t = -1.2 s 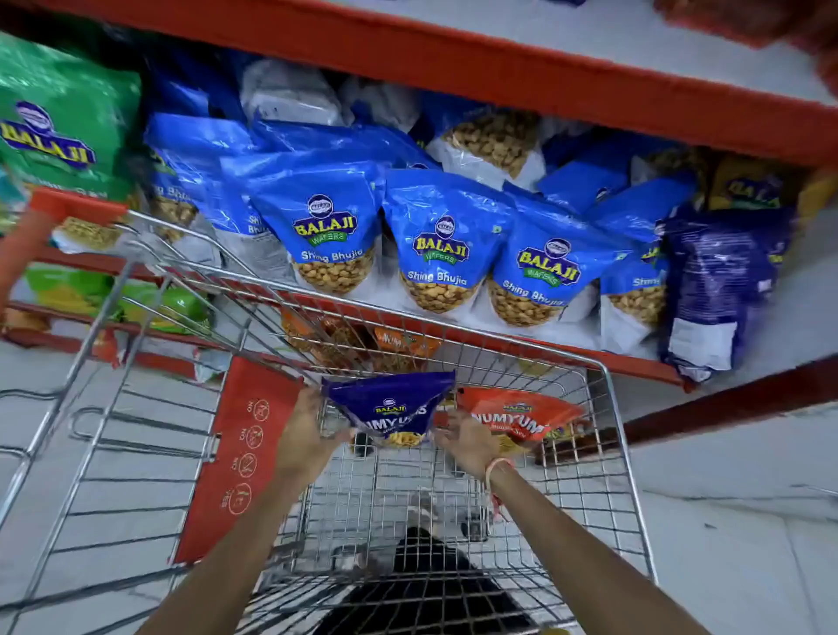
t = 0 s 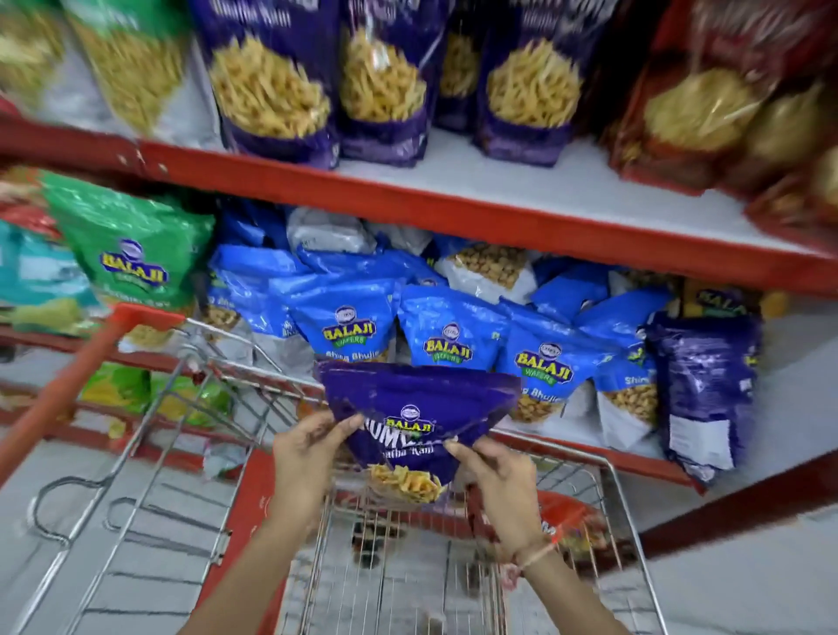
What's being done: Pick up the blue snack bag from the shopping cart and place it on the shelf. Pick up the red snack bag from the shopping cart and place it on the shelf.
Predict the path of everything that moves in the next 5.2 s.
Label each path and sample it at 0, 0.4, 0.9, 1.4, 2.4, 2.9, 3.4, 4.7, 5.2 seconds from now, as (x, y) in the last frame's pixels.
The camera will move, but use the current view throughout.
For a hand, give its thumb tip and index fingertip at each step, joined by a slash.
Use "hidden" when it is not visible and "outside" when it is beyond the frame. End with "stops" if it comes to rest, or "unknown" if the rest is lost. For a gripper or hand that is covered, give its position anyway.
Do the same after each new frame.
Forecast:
dark blue Numyums snack bag: (412, 432) (493, 232) outside (534, 18) (562, 6) stops
red Numyums snack bag: (560, 526) (560, 526) (560, 526) (560, 526) (560, 526) (560, 526) (530, 524) (658, 341) (802, 81)
left hand: (358, 421)/(356, 427) (402, 207)/(403, 211) outside outside (406, 91)/(442, 108) (451, 364)/(463, 367) (470, 506)/(463, 482) (576, 291)/(585, 283) outside
right hand: (448, 444)/(471, 481) (547, 258)/(580, 313) outside/(620, 57) (586, 11)/(560, 71) (601, 128)/(563, 131) (562, 423)/(558, 415) (577, 522)/(585, 499) (711, 325)/(699, 313) outside

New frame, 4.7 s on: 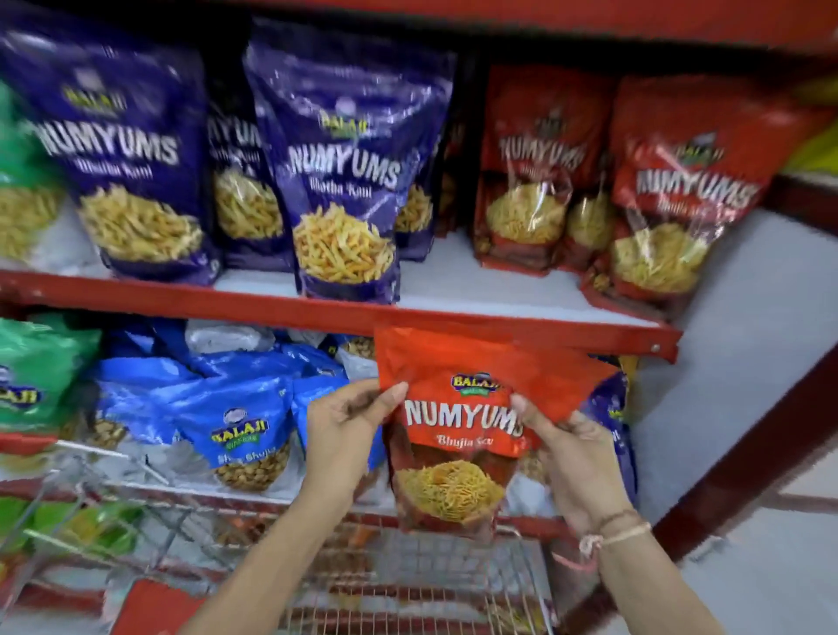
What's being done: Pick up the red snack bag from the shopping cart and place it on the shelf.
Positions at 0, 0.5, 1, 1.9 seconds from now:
red Numyums snack bag: (465, 429) (525, 220) (525, 186) (521, 212)
left hand: (406, 388)/(406, 383) (470, 154)/(461, 148) (478, 135)/(478, 127) (432, 197)/(452, 207)
right hand: (513, 408)/(512, 395) (583, 177)/(581, 170) (562, 147)/(567, 144) (597, 214)/(557, 241)

